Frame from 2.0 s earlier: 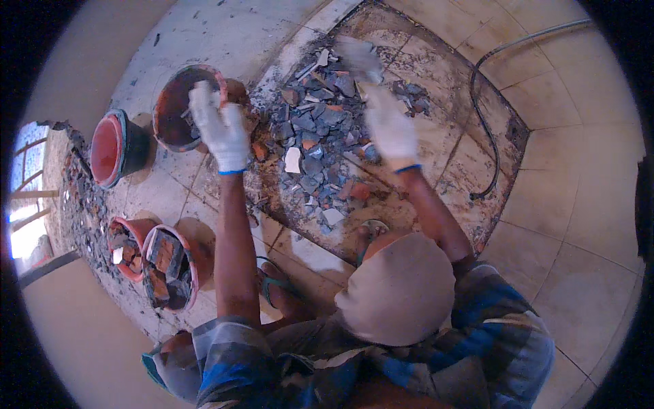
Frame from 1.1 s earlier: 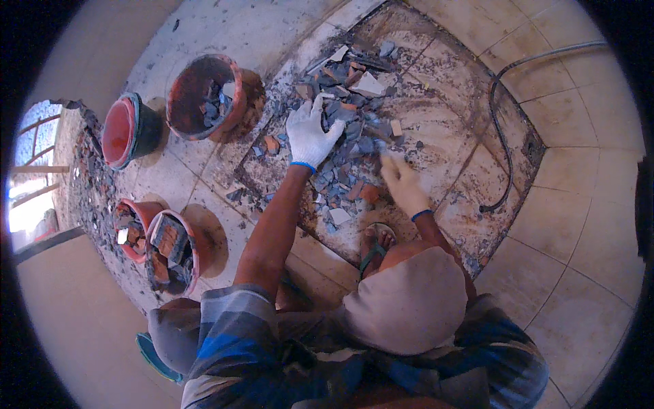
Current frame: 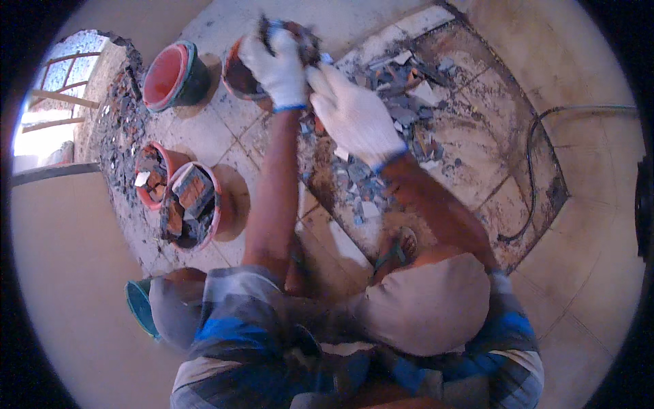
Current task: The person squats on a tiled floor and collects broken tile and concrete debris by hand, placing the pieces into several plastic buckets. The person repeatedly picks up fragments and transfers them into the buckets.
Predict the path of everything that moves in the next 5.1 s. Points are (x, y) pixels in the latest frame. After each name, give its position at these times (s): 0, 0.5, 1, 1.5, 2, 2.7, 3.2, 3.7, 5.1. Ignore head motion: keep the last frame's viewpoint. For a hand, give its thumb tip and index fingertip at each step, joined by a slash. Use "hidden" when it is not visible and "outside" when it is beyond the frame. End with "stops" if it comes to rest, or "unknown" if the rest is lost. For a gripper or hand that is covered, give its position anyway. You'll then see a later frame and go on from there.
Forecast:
metal trowel: (305, 53) (478, 156) (400, 168) (378, 157) (357, 95) (469, 153) (398, 147) (378, 145) (454, 71)
broken tile and concrete pieces: (288, 43) (375, 132) (375, 132) (371, 135) (338, 77) (377, 123) (377, 123) (368, 134) (390, 102)
left hand: (287, 34)/(265, 19) (271, 157)/(265, 142) (350, 151)/(336, 128) (377, 141)/(358, 121) (347, 77)/(322, 61) (312, 130)/(306, 116) (362, 113)/(350, 95) (365, 128)/(350, 116) (354, 100)/(335, 81)
right hand: (326, 96)/(330, 79) (471, 186)/(481, 179) (404, 196)/(412, 183) (384, 183)/(389, 170) (368, 139)/(363, 114) (464, 181)/(472, 172) (403, 164)/(411, 152) (383, 169)/(390, 156) (463, 94)/(466, 83)

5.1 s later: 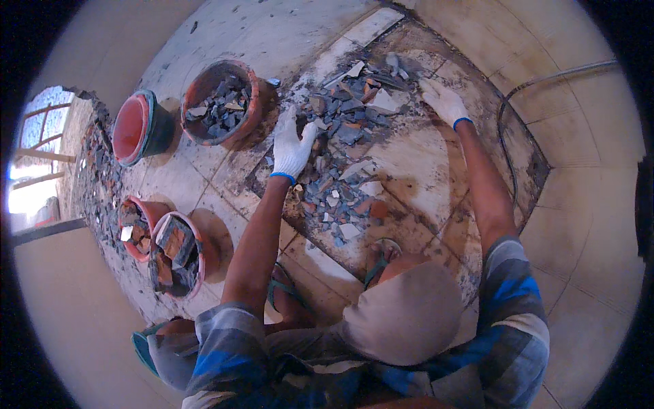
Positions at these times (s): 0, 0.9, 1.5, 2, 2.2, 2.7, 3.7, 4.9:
metal trowel: (411, 72) (358, 153) (340, 141) (256, 66) (375, 96) (372, 171) (351, 146) (351, 141)
broken tile and concrete pieces: (349, 118) (349, 118) (316, 127) (300, 192) (300, 192) (300, 192) (321, 144) (319, 166)
left hand: (313, 124)/(292, 108) (335, 150)/(312, 127) (323, 125)/(291, 116) (186, 102)/(177, 95) (260, 128)/(255, 110) (340, 164)/(322, 140) (319, 119)/(303, 105) (293, 166)/(278, 150)
right hand: (424, 93)/(425, 81) (370, 182)/(374, 165) (350, 176)/(353, 150) (291, 102)/(286, 89) (391, 134)/(401, 116) (381, 217)/(391, 201) (365, 186)/(363, 168) (366, 171)/(367, 154)

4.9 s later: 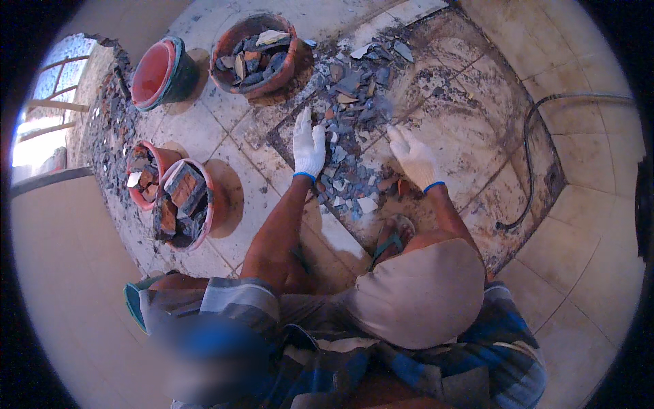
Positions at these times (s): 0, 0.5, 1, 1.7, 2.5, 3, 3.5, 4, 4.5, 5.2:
metal trowel: (381, 112) (355, 134) (354, 130) (372, 35) (394, 88) (336, 58) (382, 81) (420, 92) (368, 118) (340, 112)
broken tile and concrete pieces: (349, 128) (349, 128) (342, 121) (342, 131) (342, 131) (342, 131) (342, 131) (342, 131) (342, 131) (326, 100)
left hand: (319, 128)/(305, 111) (332, 129)/(314, 111) (332, 109)/(324, 101) (206, 97)/(202, 96) (271, 100)/(254, 98) (266, 101)/(254, 104) (267, 96)/(252, 96) (292, 101)/(287, 91) (313, 107)/(301, 92) (334, 91)/(312, 73)
right hand: (392, 144)/(395, 128) (366, 164)/(366, 145) (362, 160)/(362, 141) (380, 75)/(385, 53) (414, 115)/(409, 91) (384, 74)/(366, 56) (412, 114)/(407, 91) (430, 129)/(439, 113) (382, 144)/(381, 126) (362, 148)/(356, 137)

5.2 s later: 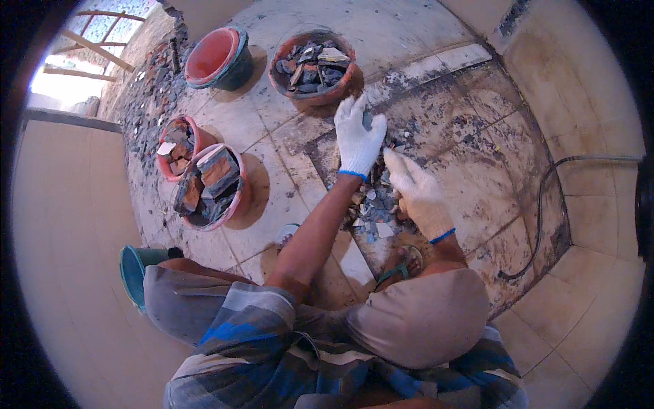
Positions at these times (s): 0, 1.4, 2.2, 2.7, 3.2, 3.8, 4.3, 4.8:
metal trowel: (381, 138) (433, 157) (457, 166) (451, 163) (420, 122) (387, 140) (388, 129) (427, 150)
dirty red bucket: (314, 67) (311, 66) (304, 29) stops
bright pink-red bucket: (213, 56) (213, 56) (213, 56) (214, 56) (214, 37) (282, 133) (276, 109) (281, 114)
broken tile and concrete pieces: (370, 125) (374, 176) stops
left hand: (379, 118)/(362, 98) (332, 103)/(358, 94) (276, 39)/(275, 33) (181, 45)/(179, 44) (153, 3)/outside (239, 69)/(244, 62) (226, 64)/(224, 53) (243, 104)/(227, 95)
right hand: (394, 174)/(390, 164) (425, 203)/(432, 183) (435, 220)/(444, 201) (434, 224)/(445, 205) (433, 172)/(441, 150) (426, 155)/(404, 142) (430, 157)/(417, 135) (446, 185)/(446, 161)

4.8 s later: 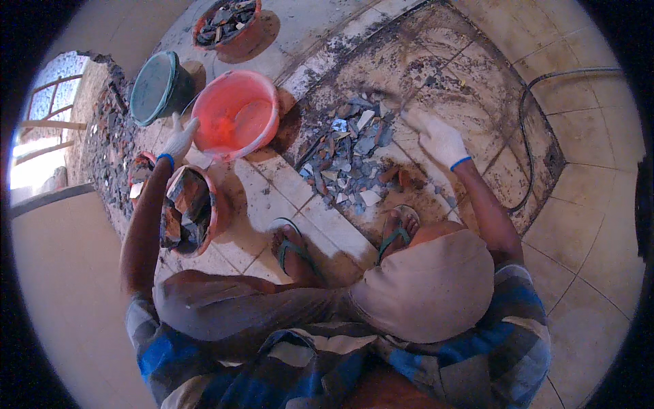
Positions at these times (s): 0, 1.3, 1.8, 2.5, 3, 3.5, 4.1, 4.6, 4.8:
metal trowel: (390, 104) (365, 142) (327, 90) (352, 112) (394, 120) (354, 163) (351, 137) (276, 84) (347, 67)
broken tile and concrete pieces: (349, 151) (353, 133) (312, 80) (341, 162) (341, 162) (334, 155) (322, 127) (335, 167) (335, 167)
left hand: (194, 119)/(177, 116) (356, 138)/(344, 113) (313, 92)/(292, 65) (303, 169)/(297, 146) (329, 162)/(308, 134) (336, 159)/(312, 135) (330, 128)/(305, 116) (226, 99)/(205, 99) (250, 141)/(231, 122)
right hand: (420, 134)/(414, 110) (373, 174)/(378, 156) (359, 142)/(359, 109) (393, 138)/(381, 120) (416, 164)/(423, 142) (373, 194)/(376, 174) (377, 176)/(375, 153) (318, 103)/(302, 78) (382, 98)/(377, 77)

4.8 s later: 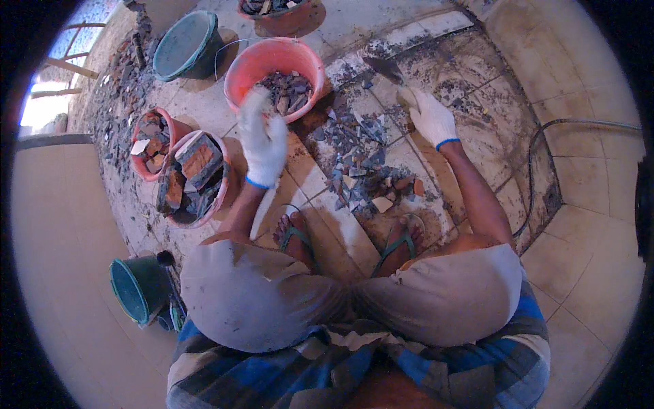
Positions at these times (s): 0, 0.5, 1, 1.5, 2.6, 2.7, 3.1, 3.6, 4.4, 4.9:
metal trowel: (385, 71) (354, 103) (419, 104) (370, 161) (364, 54) (394, 81) (364, 126) (390, 141) (373, 148) (346, 52)
broken tile and concrete pieces: (358, 162) (358, 162) (358, 162) (358, 158) (367, 182) (367, 182) (367, 182) (367, 182) (356, 145) (380, 194)
left hand: (280, 119)/(264, 95) (320, 159)/(300, 136) (337, 169)/(323, 139) (359, 171)/(341, 143) (291, 104)/(277, 77) (313, 144)/(304, 113) (352, 180)/(326, 145) (352, 181)/(335, 147) (358, 148)/(347, 121) (283, 93)/(264, 61)
right hand: (412, 108)/(412, 87) (398, 124)/(384, 108) (437, 146)/(437, 124) (386, 202)/(389, 181) (399, 107)/(395, 82) (420, 119)/(421, 102) (403, 155)/(398, 137) (416, 180)/(415, 163) (393, 182)/(386, 170) (386, 113)/(382, 82)

